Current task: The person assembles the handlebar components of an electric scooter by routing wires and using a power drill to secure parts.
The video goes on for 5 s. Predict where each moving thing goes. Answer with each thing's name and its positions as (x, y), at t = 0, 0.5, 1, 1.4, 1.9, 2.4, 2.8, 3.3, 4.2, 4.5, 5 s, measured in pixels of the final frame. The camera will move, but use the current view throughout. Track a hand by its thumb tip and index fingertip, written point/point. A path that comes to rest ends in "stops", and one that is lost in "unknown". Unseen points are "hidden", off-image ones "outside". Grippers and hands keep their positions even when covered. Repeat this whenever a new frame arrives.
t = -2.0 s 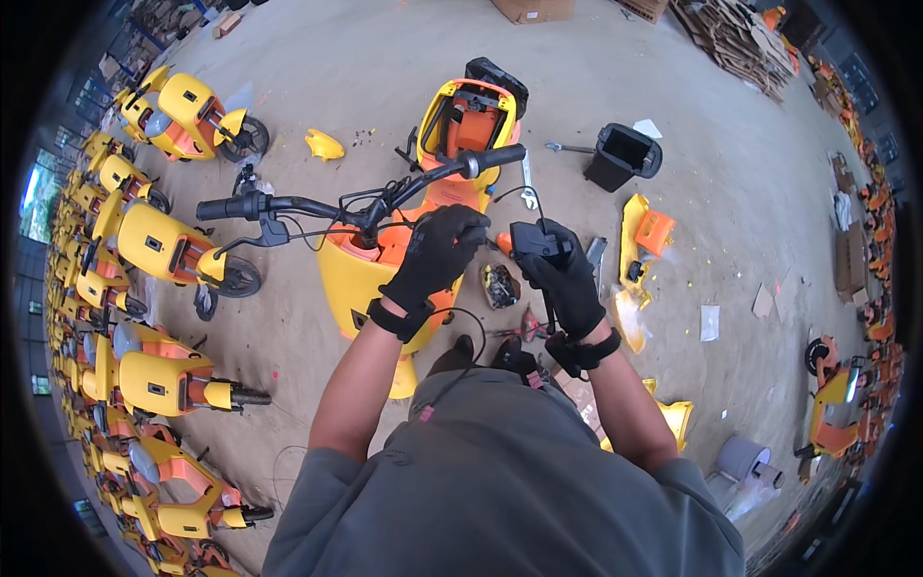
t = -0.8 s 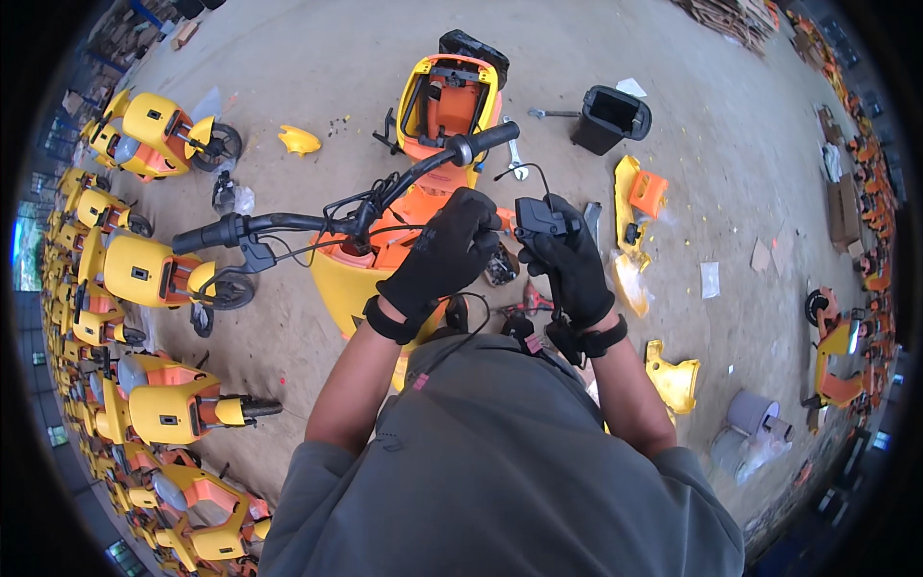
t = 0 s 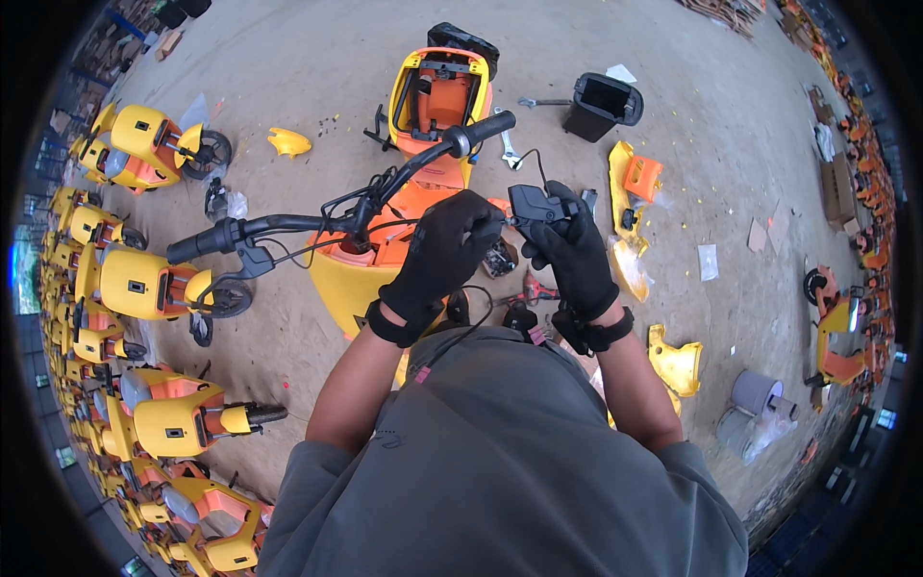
black brake lever assembly: (537, 209) (532, 208) (530, 204) (525, 210) (528, 214) (527, 215) (548, 220) (550, 221) (548, 212) (547, 215) (553, 230)
black brake cable: (405, 222) (405, 223) (407, 220) (395, 225) (388, 228) (356, 239) (355, 238) (391, 231) (406, 230) stops
left hand: (494, 227)/(492, 218) (492, 225)/(488, 220) (490, 223)/(489, 218) (491, 234)/(487, 229) (493, 238)/(487, 236) (494, 242)/(491, 245) (502, 240)/(497, 240) (504, 239)/(501, 239) (508, 237)/(521, 223) (505, 236)/(516, 217) (502, 239)/(514, 225)
right hand: (535, 230)/(545, 191) (531, 234)/(547, 187) (534, 229)/(544, 189) (530, 238)/(534, 179) (528, 245)/(533, 183) (530, 244)/(531, 184) (548, 248)/(549, 191) (552, 241)/(550, 195) (557, 218)/(557, 191) (562, 209)/(556, 194) (545, 270)/(577, 201)

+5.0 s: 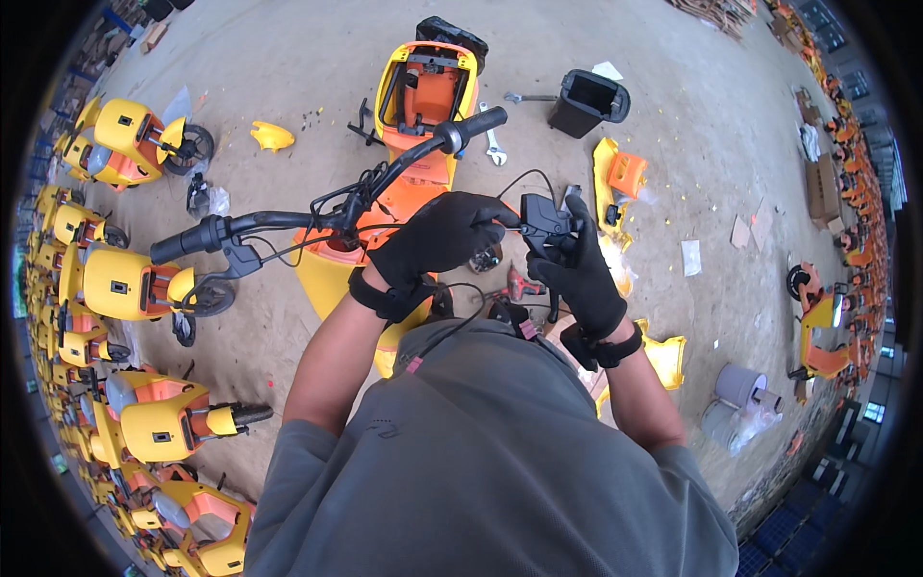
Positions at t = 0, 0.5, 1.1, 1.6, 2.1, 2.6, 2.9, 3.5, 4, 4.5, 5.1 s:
black brake lever assembly: (545, 226) (539, 226) (536, 217) (536, 212) (532, 216) (536, 234) (539, 236) (538, 248) (536, 256) (533, 265) (544, 260)
black brake cable: (389, 226) (391, 225) (381, 225) (378, 224) (343, 234) (341, 233) (334, 236) (331, 238) stops
left hand: (494, 236)/(506, 222) (493, 236)/(507, 222) (494, 231)/(509, 215) (492, 229)/(502, 215) (491, 231)/(484, 230) (497, 245)/(488, 245) (503, 238)/(493, 243) (497, 245)/(496, 240) (495, 247)/(498, 237) (491, 245)/(506, 237) (471, 238)/(488, 228)
right hand: (538, 267)/(569, 198) (536, 261)/(559, 207) (536, 260)/(562, 190) (539, 258)/(560, 188) (540, 259)/(553, 185) (545, 278)/(554, 203) (550, 282)/(558, 206) (553, 292)/(555, 217) (558, 295)/(548, 223) (564, 300)/(545, 233) (569, 290)/(551, 227)

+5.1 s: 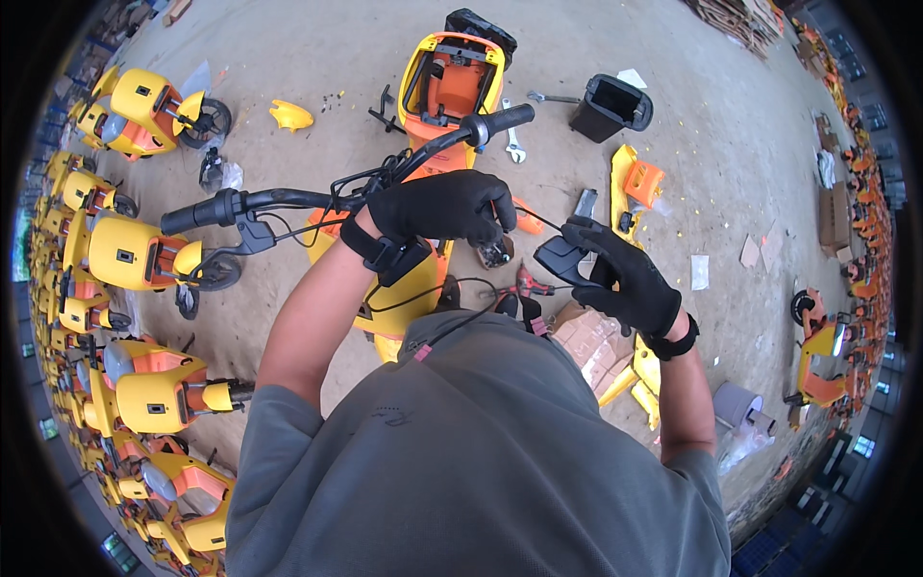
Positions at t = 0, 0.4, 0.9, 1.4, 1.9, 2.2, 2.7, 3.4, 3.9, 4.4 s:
black brake lever assembly: (562, 263) (553, 252) (533, 229) (533, 222) (529, 225) (528, 224) (527, 225) (535, 205) (531, 186) (525, 168)
black brake cable: (343, 221) (351, 221) (348, 222) (352, 221) (362, 217) (360, 220) (373, 215) stops
left hand: (492, 234)/(510, 226) (492, 237)/(502, 233) (490, 229)/(493, 226) (488, 230)/(493, 222) (492, 223)/(487, 227) (492, 222)/(487, 226) (490, 222)/(485, 220) (478, 205)/(484, 207) (474, 201)/(477, 206) (481, 192)/(489, 184)
right hand: (584, 295)/(573, 230) (575, 282)/(558, 222) (563, 257)/(537, 200) (562, 234)/(534, 189) (565, 238)/(532, 205) (561, 235)/(528, 204) (557, 240)/(533, 215) (604, 217)/(591, 209) (604, 199)/(590, 188) (602, 193)/(589, 169)

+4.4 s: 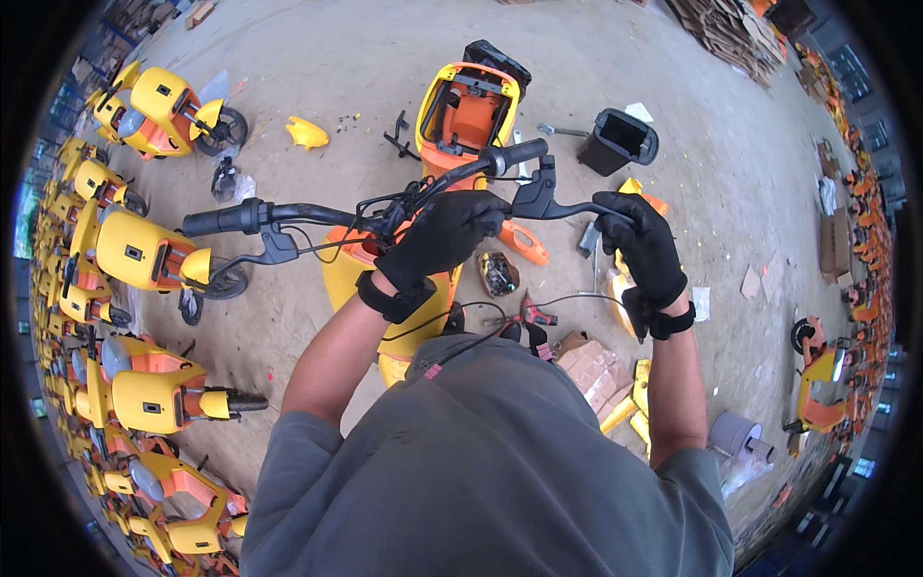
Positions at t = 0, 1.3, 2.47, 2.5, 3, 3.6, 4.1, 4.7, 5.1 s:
black brake lever assembly: (539, 199) (533, 178) (526, 170) (526, 171) (527, 168) (529, 182) (530, 183) (527, 185) (523, 190)
black brake cable: (398, 232) (465, 200) (457, 195) (457, 195) (455, 197) (471, 198) (473, 199) (486, 199) (495, 205)
left hand: (497, 220)/(505, 212) (430, 170)/(432, 160) (402, 238)/(412, 220) (403, 240)/(414, 221) (406, 218)/(408, 197) (448, 184)/(448, 181) (448, 181)/(450, 170) (476, 221)/(476, 180) (489, 228)/(488, 195)
right hand: (610, 224)/(599, 202) (603, 190)/(592, 181) (589, 173)/(575, 173) (588, 171)/(573, 171) (542, 170)/(529, 165) (549, 179)/(532, 180) (548, 182)/(534, 182) (545, 179)/(532, 188) (537, 184)/(524, 189)

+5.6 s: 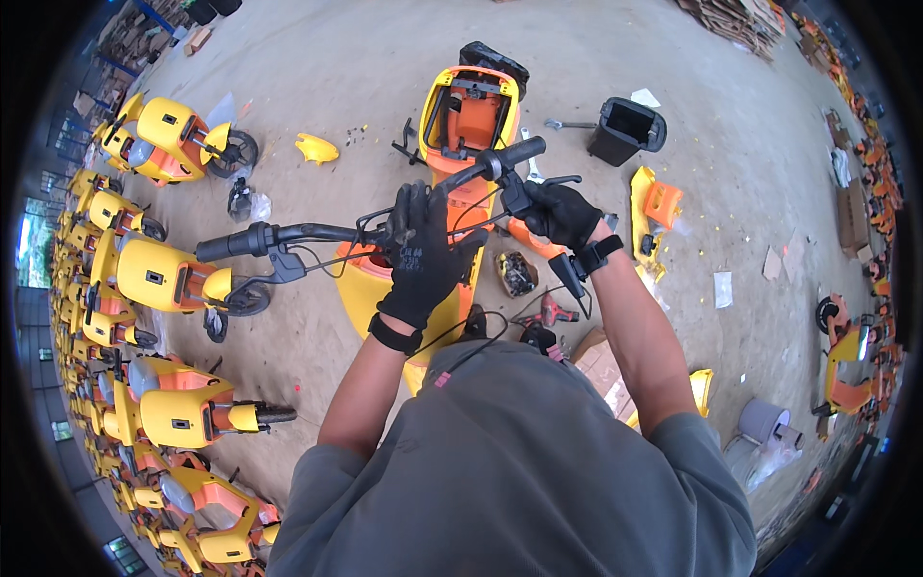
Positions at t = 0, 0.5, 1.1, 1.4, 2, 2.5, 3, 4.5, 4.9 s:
black brake lever assembly: (515, 195) (499, 197) (490, 193) (480, 195) (473, 202) (478, 210) (491, 225) (512, 224) (508, 227)
black brake cable: (473, 226) (471, 227) (473, 217) (464, 219) (463, 225) (470, 227) hidden hidden (454, 238)
left hand: (477, 232)/(440, 188) (481, 225)/(451, 187) (476, 220)/(451, 183) (464, 222)/(441, 185) (464, 227)/(440, 186) (466, 228)/(442, 184) (474, 233)/(451, 185) (484, 222)/(463, 176) (428, 254)/(427, 215)
right hand: (529, 182)/(516, 195) (513, 189)/(497, 197) (504, 183)/(491, 190) (495, 180)/(481, 187) (483, 222)/(477, 204) (493, 196)/(480, 200) (507, 202)/(490, 209) (516, 202)/(494, 198) (500, 212)/(496, 201)

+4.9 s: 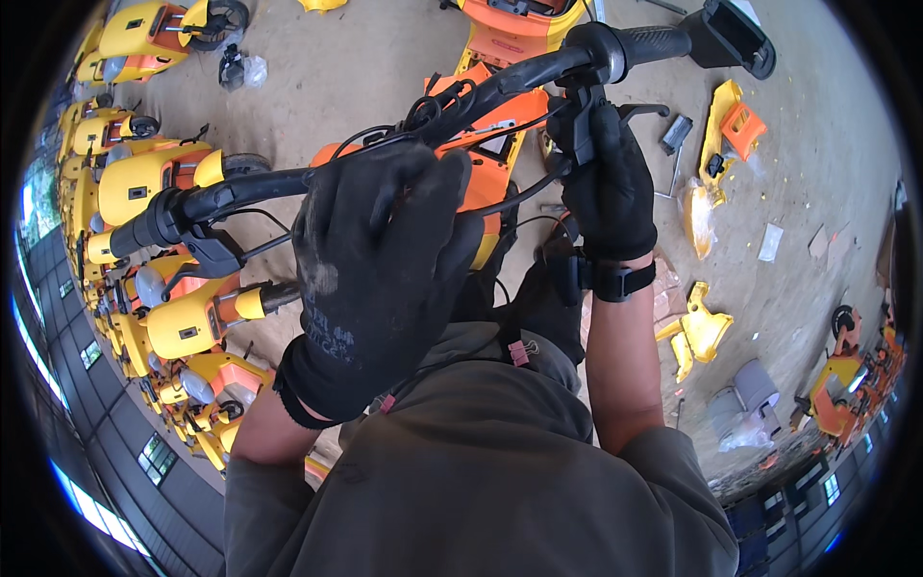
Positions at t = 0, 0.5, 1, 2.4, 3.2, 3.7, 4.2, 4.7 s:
black brake lever assembly: (580, 130) (651, 139) (776, 126) (585, 42) (670, 79) (620, 115) (569, 57) (578, 108)
black brake cable: (505, 203) (498, 195) (461, 112) (442, 115) (502, 144) (501, 162) (460, 115) hidden
left hand: (450, 223)/(452, 153) (411, 222)/(409, 184) (393, 186)/(404, 149) (381, 192)/(377, 187) (306, 172)/(289, 176) (306, 166)/(292, 168) (391, 161)/(353, 105) (497, 164)/(521, 155)
right hand: (583, 124)/(577, 100) (675, 147)/(645, 123) (760, 60)/(708, 40) (397, 197)/(408, 169) (435, 186)/(427, 175) (432, 187)/(424, 175) (449, 184)/(449, 160) (623, 129)/(603, 117)

